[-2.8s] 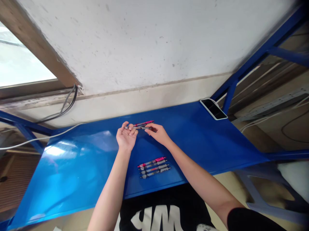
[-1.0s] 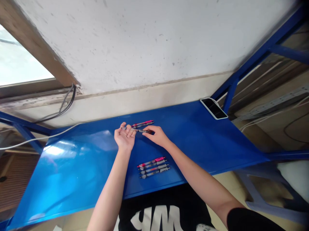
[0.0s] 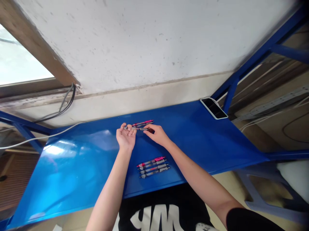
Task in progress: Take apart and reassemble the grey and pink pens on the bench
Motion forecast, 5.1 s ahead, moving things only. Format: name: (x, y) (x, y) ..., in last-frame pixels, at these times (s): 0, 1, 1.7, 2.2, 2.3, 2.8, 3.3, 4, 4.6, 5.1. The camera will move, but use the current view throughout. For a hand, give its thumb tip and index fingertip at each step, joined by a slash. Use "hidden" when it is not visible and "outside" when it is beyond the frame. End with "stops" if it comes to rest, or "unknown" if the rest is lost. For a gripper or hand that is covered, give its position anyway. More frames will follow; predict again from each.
left hand: (124, 126)/(125, 126) (130, 123)/(132, 124) (136, 129)/(134, 128) (135, 131)/(134, 130) (135, 131)/(134, 130) (135, 131)/(134, 130) (134, 130)/(133, 130) (132, 129)/(132, 124) (156, 147)/(155, 145) (159, 156)/(157, 154)
right hand: (144, 131)/(143, 131) (149, 125)/(148, 125) (151, 126)/(150, 123) (151, 127)/(151, 126) (151, 127)/(151, 126) (152, 126)/(151, 125) (153, 125)/(153, 126) (152, 126)/(152, 125) (155, 122)/(154, 122) (155, 122)/(154, 123)

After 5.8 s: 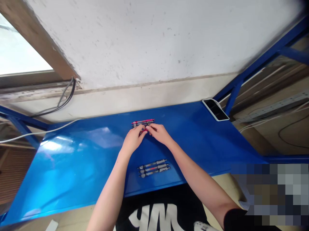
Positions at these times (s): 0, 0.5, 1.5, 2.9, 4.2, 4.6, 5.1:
pink and grey pen: (143, 131) (143, 131) (143, 129) (143, 129) (146, 123) stops
left hand: (146, 132)/(146, 132) (144, 131)/(146, 133) (141, 132)/(145, 134) (142, 131)/(144, 132) stops
right hand: (147, 126)/(148, 131) (148, 125)/(150, 131) (147, 128)/(147, 126) (146, 128)/(147, 127) (156, 118)/(154, 119) (155, 118)/(153, 120) (157, 116)/(156, 119)

